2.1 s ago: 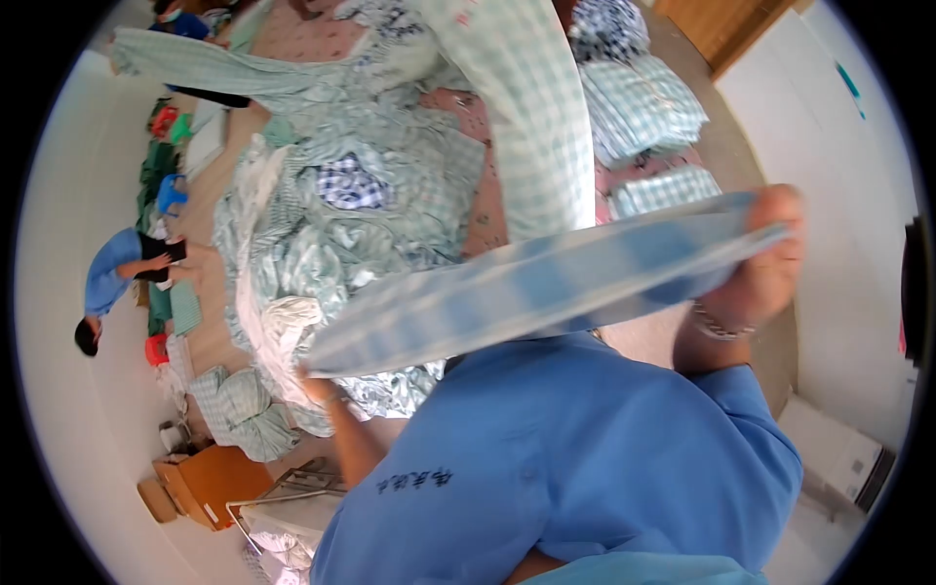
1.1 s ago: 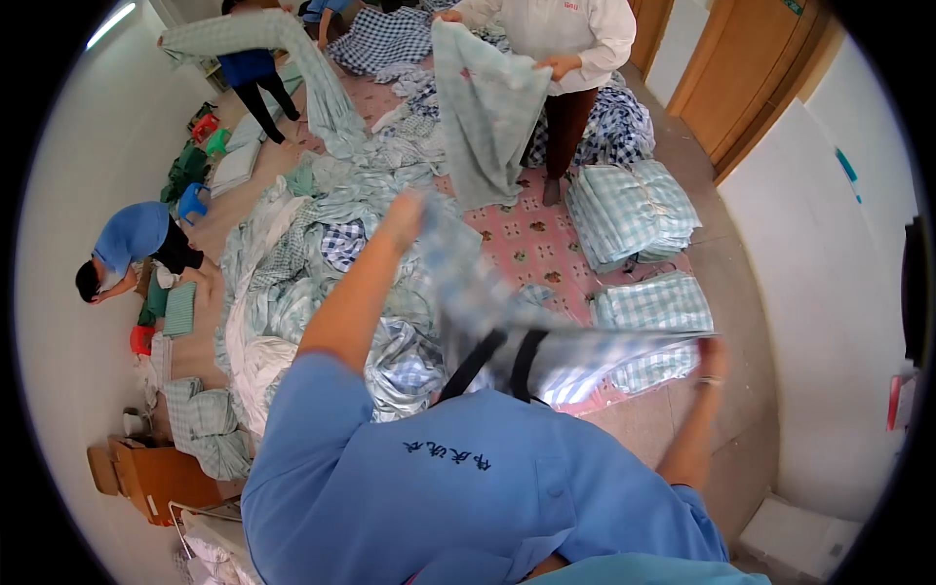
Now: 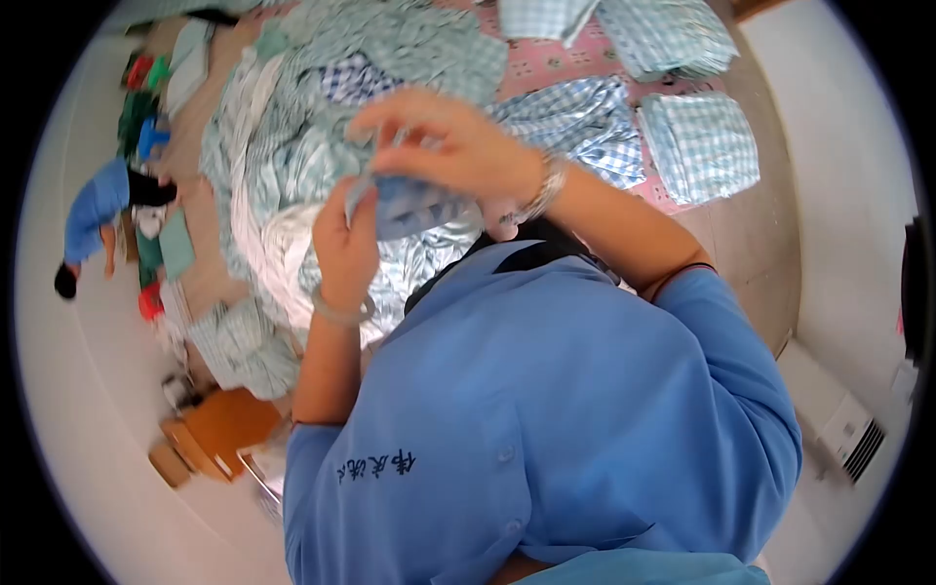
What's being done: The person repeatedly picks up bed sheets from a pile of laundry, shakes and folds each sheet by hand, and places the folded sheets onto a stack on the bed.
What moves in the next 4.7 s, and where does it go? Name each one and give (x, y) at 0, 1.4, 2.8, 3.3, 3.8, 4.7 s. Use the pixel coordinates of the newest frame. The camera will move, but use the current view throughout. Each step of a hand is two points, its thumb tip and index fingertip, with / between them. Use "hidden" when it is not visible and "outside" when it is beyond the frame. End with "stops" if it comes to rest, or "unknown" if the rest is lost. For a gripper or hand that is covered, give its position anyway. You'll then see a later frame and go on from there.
blue and white checked sheet: (431, 202) (504, 136) (326, 349) (329, 282) (350, 244) (330, 343)
right hand: (382, 153)/(372, 135) (609, 162)/(606, 160) (526, 114)/(526, 111) (359, 150)/(355, 147) (338, 167)/(340, 165) (354, 433)/(330, 421)

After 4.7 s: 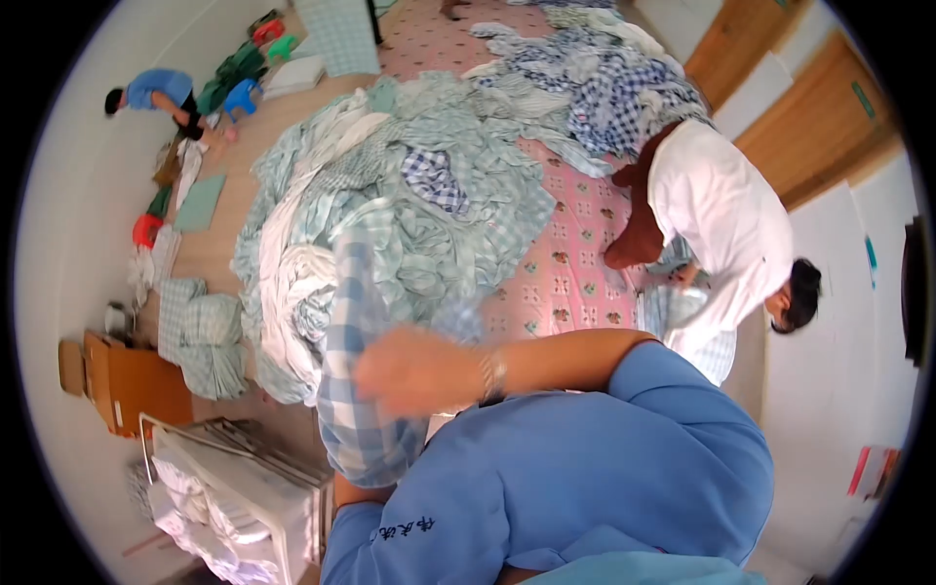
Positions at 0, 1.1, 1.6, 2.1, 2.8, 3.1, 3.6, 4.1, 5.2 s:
blue and white checked sheet: (358, 351) (787, 313) (775, 287) (735, 285) (815, 290) (843, 276) (725, 307) (828, 294) (742, 308)
left hand: (340, 326)/(355, 309) (745, 196)/(742, 194) (760, 178)/(761, 186) (712, 176)/(715, 188) (886, 185)/(889, 190) (843, 166)/(847, 172) (677, 242)/(676, 245) (832, 231)/(830, 236) (711, 249)/(707, 251)
right hand: (390, 408)/(373, 388) (819, 369)/(818, 359) (813, 380)/(805, 377) (738, 411)/(730, 410) unknown

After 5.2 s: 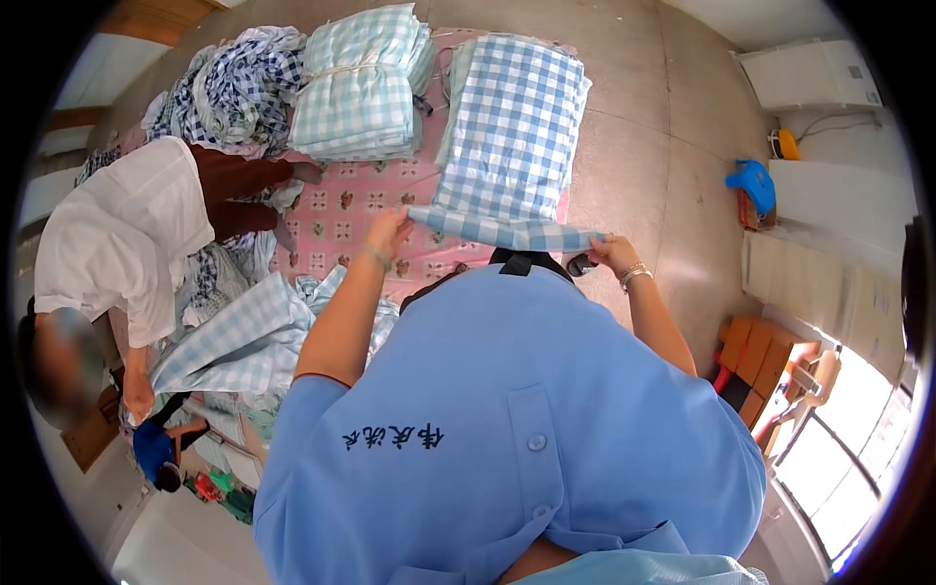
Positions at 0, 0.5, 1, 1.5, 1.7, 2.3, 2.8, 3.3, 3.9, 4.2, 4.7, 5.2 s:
blue and white checked sheet: (512, 143) (516, 110) (516, 110) (516, 110) hidden hidden hidden hidden hidden hidden hidden hidden
pale green checked sheet: hidden hidden hidden hidden hidden (382, 476) (386, 469) (403, 508) (477, 577) (492, 577) (472, 522) (509, 531)
left hand: (403, 204)/(406, 205) (431, 19)/(421, 15) (420, 328)/(421, 326) (515, 449)/(516, 443) (562, 469)/(563, 462) (527, 478)/(529, 469) (511, 482)/(515, 473) (496, 507)/(496, 501) (507, 542)/(493, 552) (486, 559)/(478, 538) (431, 501)/(425, 490) (518, 525)/(511, 518)
right hand: (595, 235)/(589, 239) (640, 51)/(640, 50) (534, 159)/(535, 160) (406, 278)/(409, 270) (413, 408)/(412, 397) (387, 479)/(382, 475) (380, 470)/(379, 467) (415, 502)/(408, 496) (501, 566)/(496, 558) (511, 564)/(506, 558) (501, 538)/(499, 532) (447, 504)/(454, 487)

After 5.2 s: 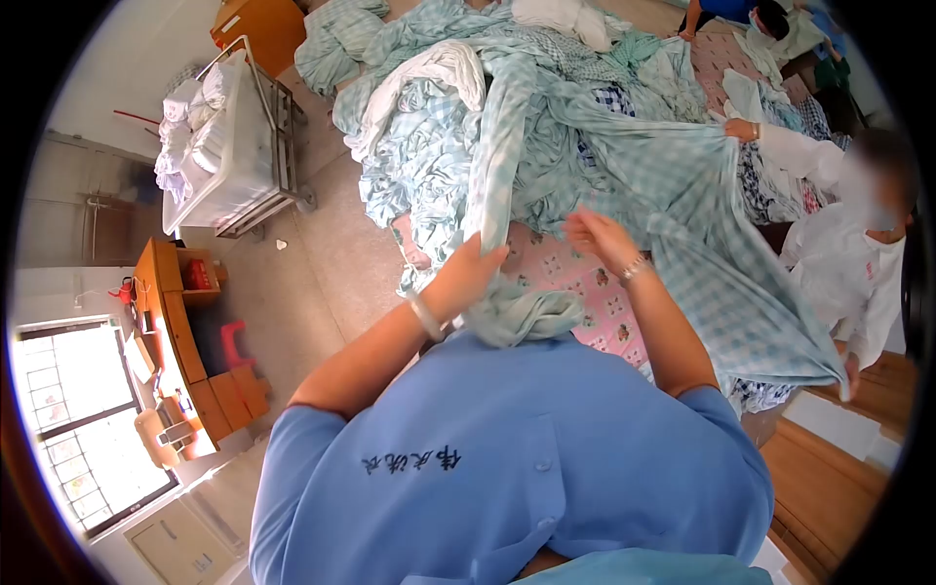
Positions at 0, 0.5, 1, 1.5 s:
pale green checked sheet: (493, 219) (423, 218) (462, 250) (545, 282)
left hand: (501, 252)/(500, 239) (368, 339)/(378, 315) (371, 297)/(389, 280) (424, 124)/(426, 105)
right hand: (583, 209)/(569, 220) (465, 141)/(461, 150) (524, 326)/(523, 300) (825, 465)/(841, 424)

